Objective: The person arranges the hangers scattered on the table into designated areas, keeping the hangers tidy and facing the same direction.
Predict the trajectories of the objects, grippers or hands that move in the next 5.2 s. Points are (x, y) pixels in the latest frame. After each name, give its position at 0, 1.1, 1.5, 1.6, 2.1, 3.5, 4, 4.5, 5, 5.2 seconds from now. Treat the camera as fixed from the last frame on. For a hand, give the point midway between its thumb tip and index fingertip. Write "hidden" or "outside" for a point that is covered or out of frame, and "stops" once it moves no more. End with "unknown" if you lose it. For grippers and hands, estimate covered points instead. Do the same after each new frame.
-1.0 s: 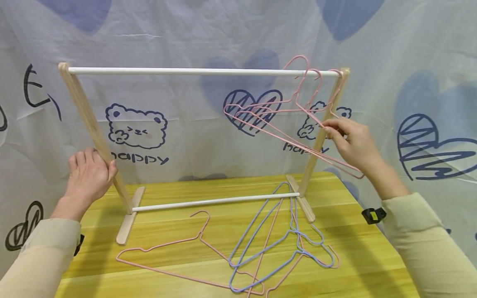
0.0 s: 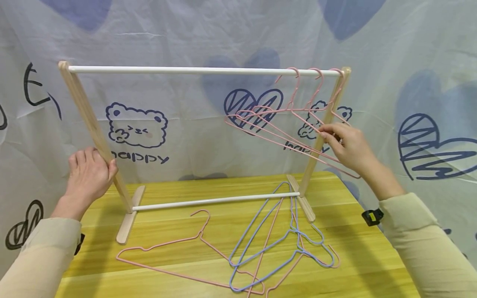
right hand: (314, 134) (316, 132) (310, 141) (306, 146) (276, 169) (216, 226) (218, 245) (219, 248) stops

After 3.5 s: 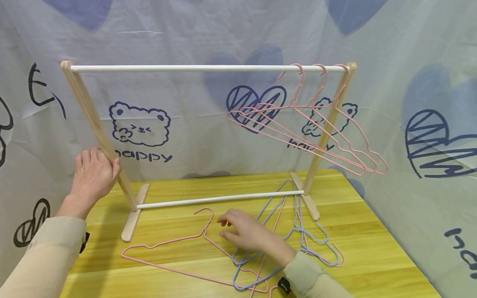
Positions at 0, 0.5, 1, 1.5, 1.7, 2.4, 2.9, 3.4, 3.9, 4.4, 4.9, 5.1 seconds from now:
pink wire hanger: (199, 255) (199, 255) (199, 256) (197, 257) (196, 257) (187, 265) (183, 274) (180, 271) (177, 249) (180, 228) (194, 201) (205, 194)
right hand: (219, 224) (221, 243) (222, 246) (223, 246) (223, 246) (216, 248) (213, 253) (211, 249) (213, 239) (216, 227) (228, 207) (236, 199)

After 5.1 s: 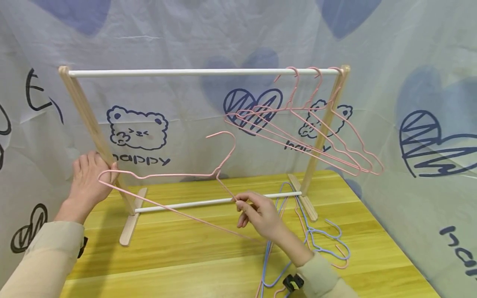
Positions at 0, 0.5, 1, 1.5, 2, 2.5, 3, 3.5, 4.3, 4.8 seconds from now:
pink wire hanger: (203, 196) (225, 167) (248, 140) (262, 127) (270, 126) stops
right hand: (234, 200) (253, 177) (275, 152) (288, 134) (293, 129) (293, 132) (291, 134) (291, 135) (293, 132) (297, 132)

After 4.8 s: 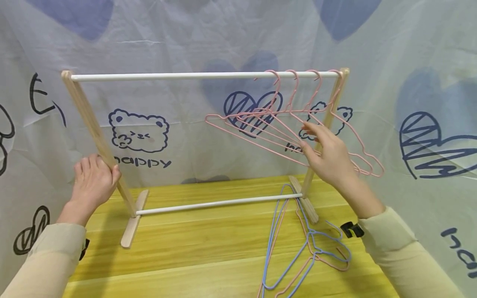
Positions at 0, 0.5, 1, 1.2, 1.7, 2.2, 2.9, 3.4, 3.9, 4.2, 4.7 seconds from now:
right hand: (297, 134) (301, 142) (302, 158) (301, 168) (296, 197) (289, 219) (292, 244) (292, 249) (302, 247) (306, 241) (305, 244)

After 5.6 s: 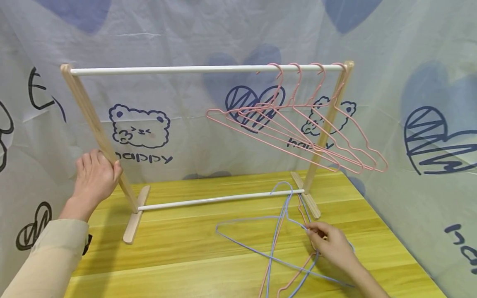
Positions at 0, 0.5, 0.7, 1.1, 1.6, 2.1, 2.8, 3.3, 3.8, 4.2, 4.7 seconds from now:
blue wire hanger: (280, 238) (279, 224) (275, 215) (268, 200) (264, 173) (259, 146) (264, 116) (261, 115) (257, 119) (254, 124) (255, 129)
right hand: (299, 225) (296, 219) (295, 212) (291, 197) (287, 173) (283, 147) (285, 115) (281, 112) (274, 114) (270, 117) (269, 122)

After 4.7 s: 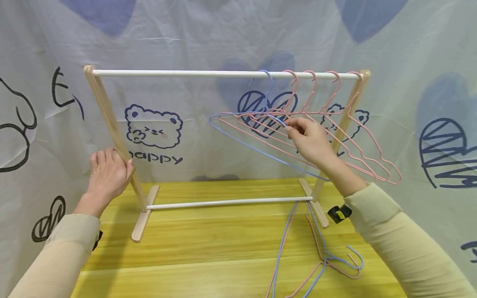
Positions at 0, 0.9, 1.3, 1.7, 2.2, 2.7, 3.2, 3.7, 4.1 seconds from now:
right hand: (282, 127) (284, 129) (286, 129) (294, 130) (309, 144) (317, 171) (321, 201) (315, 228) (314, 244)

